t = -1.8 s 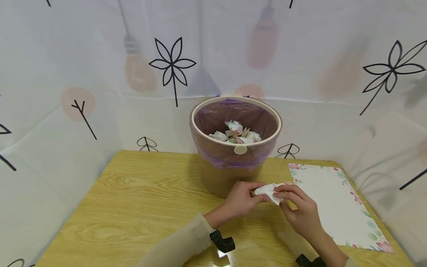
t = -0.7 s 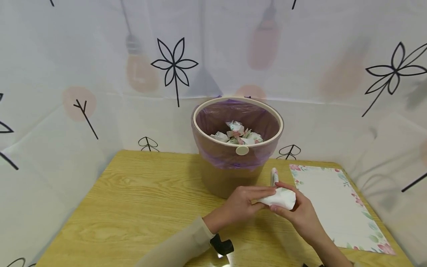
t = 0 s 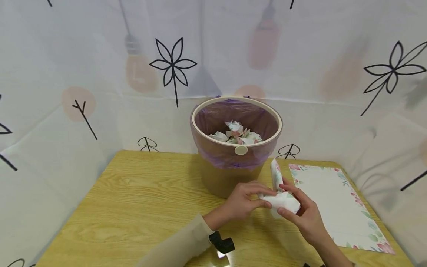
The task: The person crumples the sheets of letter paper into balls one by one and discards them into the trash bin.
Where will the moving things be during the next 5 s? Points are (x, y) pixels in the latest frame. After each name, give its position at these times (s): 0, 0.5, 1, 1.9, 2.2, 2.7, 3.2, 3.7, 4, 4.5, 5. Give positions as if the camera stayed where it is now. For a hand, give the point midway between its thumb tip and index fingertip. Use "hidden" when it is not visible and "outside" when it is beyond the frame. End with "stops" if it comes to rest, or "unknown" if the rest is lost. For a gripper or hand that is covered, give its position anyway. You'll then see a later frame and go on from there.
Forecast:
floral letter paper: (282, 199) (279, 197) (278, 203) (276, 200) (276, 200) (278, 202) (276, 204) (277, 199) (278, 198) (273, 199) (270, 201)
left hand: (280, 203) (278, 195) (279, 192) (280, 199) (279, 198) (278, 205) (276, 208) (278, 203) (278, 202) (279, 201) (274, 198)
right hand: (286, 198) (287, 197) (287, 203) (286, 203) (284, 201) (282, 199) (278, 200) (278, 200) (279, 201) (278, 202) (282, 203)

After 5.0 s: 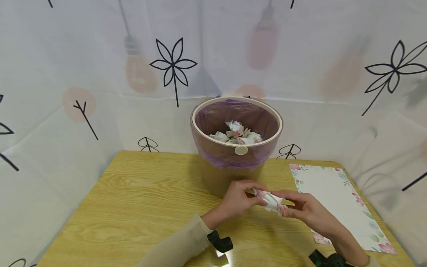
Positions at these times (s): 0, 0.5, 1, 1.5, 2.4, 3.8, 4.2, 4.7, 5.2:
floral letter paper: (271, 201) (269, 199) (269, 197) (271, 199) (291, 187) (309, 139) (308, 120) (293, 111) (271, 116)
left hand: (274, 199) (275, 199) (275, 197) (256, 193) (189, 131) (204, 127) stops
right hand: (283, 203) (279, 204) (278, 200) (284, 200) (303, 188) (321, 138) (319, 118) (300, 106) (275, 108)

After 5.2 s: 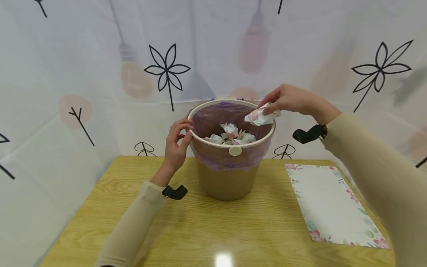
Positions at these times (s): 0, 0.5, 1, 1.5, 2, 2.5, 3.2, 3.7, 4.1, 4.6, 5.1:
floral letter paper: (262, 116) (251, 120) (250, 130) stops
floral letter paper: (332, 204) (332, 204) (332, 204) (332, 204) (332, 204) (332, 204) (332, 204) (327, 202) (308, 206) (296, 207) (287, 206)
left hand: (197, 130) (197, 131) (197, 131) (197, 130) (197, 130) (189, 138) (216, 186) (243, 211) (256, 210) (265, 209) (271, 209)
right hand: (267, 109) (252, 115) (241, 114) (248, 113) (277, 113) (317, 138) (338, 182) (335, 191) (325, 194) (313, 194) (306, 196)

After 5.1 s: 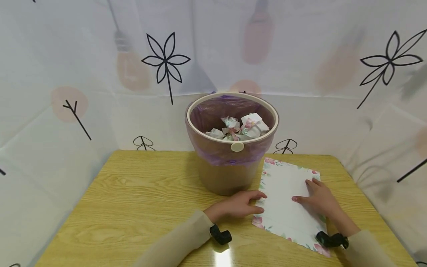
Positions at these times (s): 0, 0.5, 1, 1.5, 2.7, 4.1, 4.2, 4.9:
floral letter paper: (291, 203) (288, 201) (287, 200) (290, 192) (292, 197) (290, 195) (291, 195) (287, 191)
left hand: (272, 205) (276, 205) (276, 197) (274, 195) (277, 194) (290, 192) stops
right hand: (308, 191) (304, 186) (304, 181) (314, 175) (305, 186) stops

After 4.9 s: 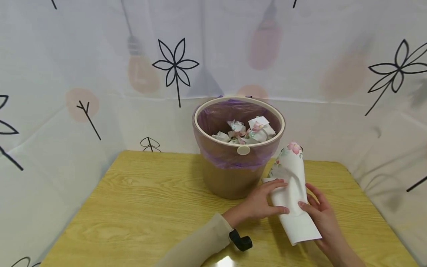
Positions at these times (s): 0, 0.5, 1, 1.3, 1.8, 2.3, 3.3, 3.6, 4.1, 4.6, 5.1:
floral letter paper: (293, 195) (288, 195) (287, 193) (288, 194) (287, 192) (285, 189) (291, 192) (289, 196) (288, 203) (292, 199) (291, 203)
left hand: (295, 198) (296, 199) (292, 204) (292, 204) (290, 202) (288, 201) (289, 204) (290, 207) (288, 205) (292, 198) (295, 203)
right hand: (310, 193) (299, 193) (300, 193) (302, 195) (302, 195) (309, 198) (299, 197) (295, 198) (295, 202) (303, 203) (304, 206)

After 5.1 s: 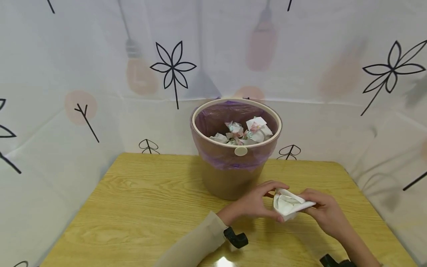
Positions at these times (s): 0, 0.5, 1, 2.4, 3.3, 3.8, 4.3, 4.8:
floral letter paper: (290, 203) (288, 201) (289, 198) (285, 204) (285, 204) (281, 203) (283, 198) (283, 197)
left hand: (293, 203) (292, 204) (292, 204) (289, 203) (288, 194) (288, 193) (293, 199) (289, 197)
right hand: (302, 205) (302, 201) (302, 199) (296, 212) (290, 201) (284, 206) (288, 204) (287, 201)

